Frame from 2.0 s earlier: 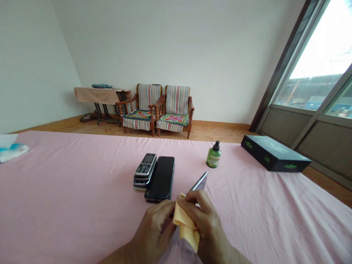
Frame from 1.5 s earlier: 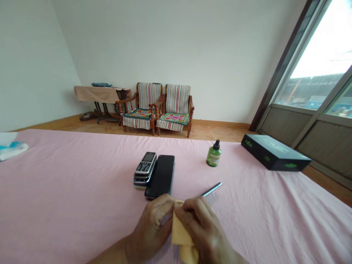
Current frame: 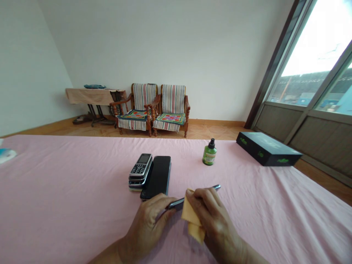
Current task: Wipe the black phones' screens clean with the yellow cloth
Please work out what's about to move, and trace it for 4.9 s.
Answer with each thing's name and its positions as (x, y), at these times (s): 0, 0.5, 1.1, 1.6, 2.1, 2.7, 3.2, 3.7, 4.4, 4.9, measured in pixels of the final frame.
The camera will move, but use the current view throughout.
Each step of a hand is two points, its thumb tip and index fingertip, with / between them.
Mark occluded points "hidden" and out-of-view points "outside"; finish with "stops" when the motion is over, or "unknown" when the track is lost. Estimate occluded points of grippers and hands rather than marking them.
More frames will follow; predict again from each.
dark smartphone: (187, 199) (188, 197) (187, 200) (190, 196) (189, 196) (188, 196) (186, 192) (178, 205) (179, 206) (178, 208)
yellow cloth: (191, 218) (211, 193) (202, 204) (218, 184) (222, 184) (217, 188) (221, 187) (209, 193) (206, 200) (209, 196)
left hand: (176, 208)/(182, 204) (173, 203)/(176, 206) (175, 207)/(182, 203) (173, 204)/(174, 208) (172, 202)/(173, 207) (171, 201)/(167, 211) (169, 200)/(169, 204) (171, 206)/(175, 201) (173, 206)/(172, 208) (173, 210)/(174, 211)
right hand: (195, 209)/(184, 192) (211, 188)/(203, 177) (201, 200)/(194, 184) (216, 184)/(210, 189) (215, 180)/(210, 178) (212, 184)/(215, 189) (210, 184)/(212, 189) (199, 196)/(205, 199) (201, 193)/(198, 208) (205, 197)/(199, 198)

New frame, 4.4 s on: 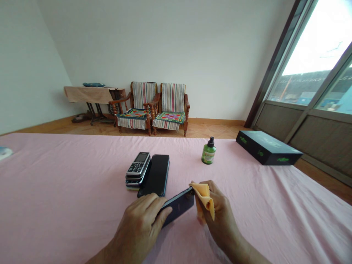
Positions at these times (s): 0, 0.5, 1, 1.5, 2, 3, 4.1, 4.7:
dark smartphone: (176, 206) (175, 208) (174, 210) (173, 211) (172, 206) (174, 203) (182, 193) (185, 206)
yellow cloth: (204, 199) (208, 195) (188, 230) (187, 233) (212, 197) (209, 199) hidden (206, 212)
left hand: (169, 206)/(169, 208) (170, 210)/(171, 210) (172, 215)/(174, 218) (171, 214)/(173, 217) (167, 203)/(168, 206) (167, 203)/(169, 203) (172, 206)/(171, 189) (175, 213)/(179, 210)
right hand: (199, 193)/(195, 207) (203, 197)/(197, 197) (191, 218)/(179, 201) (190, 220)/(177, 203) (204, 193)/(195, 188) (200, 189)/(199, 191) unknown

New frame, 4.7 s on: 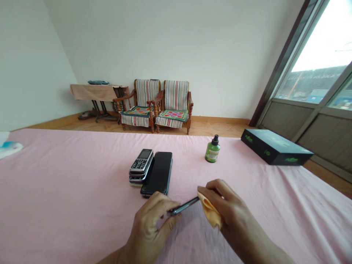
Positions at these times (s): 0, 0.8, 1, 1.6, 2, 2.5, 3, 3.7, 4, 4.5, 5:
dark smartphone: (188, 204) (202, 195) (190, 201) (193, 196) (195, 198) (192, 199) (192, 196) (189, 196) (193, 191) (190, 193) (193, 220)
yellow cloth: (210, 210) (192, 228) (198, 218) (222, 191) (177, 243) (206, 206) (221, 187) (219, 192) (227, 186) (208, 223) (213, 217)
left hand: (178, 210)/(183, 207) (181, 211)/(184, 213) (181, 209)/(182, 210) (175, 205)/(176, 210) (180, 212)/(180, 221) (178, 207)/(179, 212) (176, 205)/(174, 213) (171, 199)/(168, 208) (174, 203)/(175, 202) (177, 203)/(178, 184) (188, 220)/(183, 188)
right hand: (210, 200)/(198, 199) (194, 219)/(184, 198) (203, 209)/(191, 192) (222, 186)/(213, 170) (179, 239)/(168, 213) (209, 199)/(198, 183) (216, 182)/(212, 181) (212, 190)/(217, 194) (217, 181)/(221, 184) (216, 210)/(199, 195) (208, 210)/(198, 211)

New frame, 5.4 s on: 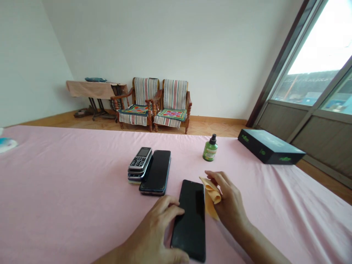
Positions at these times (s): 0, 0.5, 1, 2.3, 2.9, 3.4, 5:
dark smartphone: (191, 218) (192, 208) stops
yellow cloth: (212, 194) (200, 183) (188, 186) (194, 182) (184, 183) (197, 182) hidden
left hand: (185, 263)/(189, 216) (191, 249)/(192, 222) (189, 252)/(192, 222) (190, 253)/(189, 232) (193, 253)/(190, 235) (194, 251)/(191, 233) (194, 252)/(191, 231)
right hand: (213, 188)/(203, 176) (199, 180)/(191, 179) (195, 183)/(184, 188) (198, 181)/(188, 185) (190, 182)/(179, 187) (202, 183)/(192, 186) unknown

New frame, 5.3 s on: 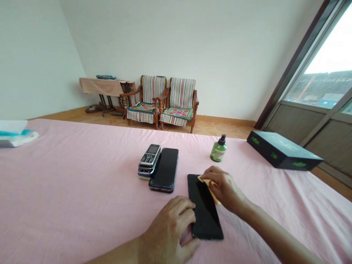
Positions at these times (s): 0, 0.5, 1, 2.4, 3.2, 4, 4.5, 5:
yellow cloth: (209, 186) (210, 205) (227, 250) (210, 205) (198, 200) (206, 246) (208, 242) (237, 238)
left hand: (197, 246)/(200, 228) (197, 245)/(200, 227) (199, 248)/(197, 224) (201, 250)/(198, 213) (196, 249)/(196, 206) (203, 259)/(197, 204) (197, 248)/(197, 205) (197, 245)/(197, 205)
right hand: (212, 185)/(199, 183) (215, 210)/(197, 204) (222, 247)/(209, 249) (210, 204)/(196, 203) (205, 204)/(187, 202) (210, 251)/(197, 256) (209, 241)/(194, 250) (240, 237)/(231, 252)

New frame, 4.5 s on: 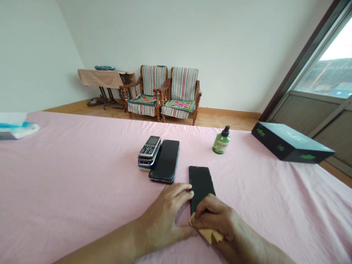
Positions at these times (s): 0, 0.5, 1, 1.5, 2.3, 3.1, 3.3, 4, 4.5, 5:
yellow cloth: (207, 232) (237, 229) (227, 230) (211, 188) (202, 198) (199, 212) (198, 213) (201, 176) (202, 174) (208, 173)
left hand: (196, 237)/(197, 196) (197, 235)/(197, 196) (195, 233)/(198, 197) (200, 236)/(199, 209) (194, 235)/(195, 203) (199, 248)/(196, 190) (199, 243)/(194, 188) (201, 245)/(197, 193) stops
right hand: (208, 231)/(193, 239) (240, 228)/(231, 243) (231, 231)/(218, 245) (211, 184)/(199, 186) (203, 197)/(188, 200) (202, 212)/(187, 212) (203, 212)/(186, 212) (204, 178)/(191, 176) (207, 176)/(193, 175) (212, 174)/(199, 171)

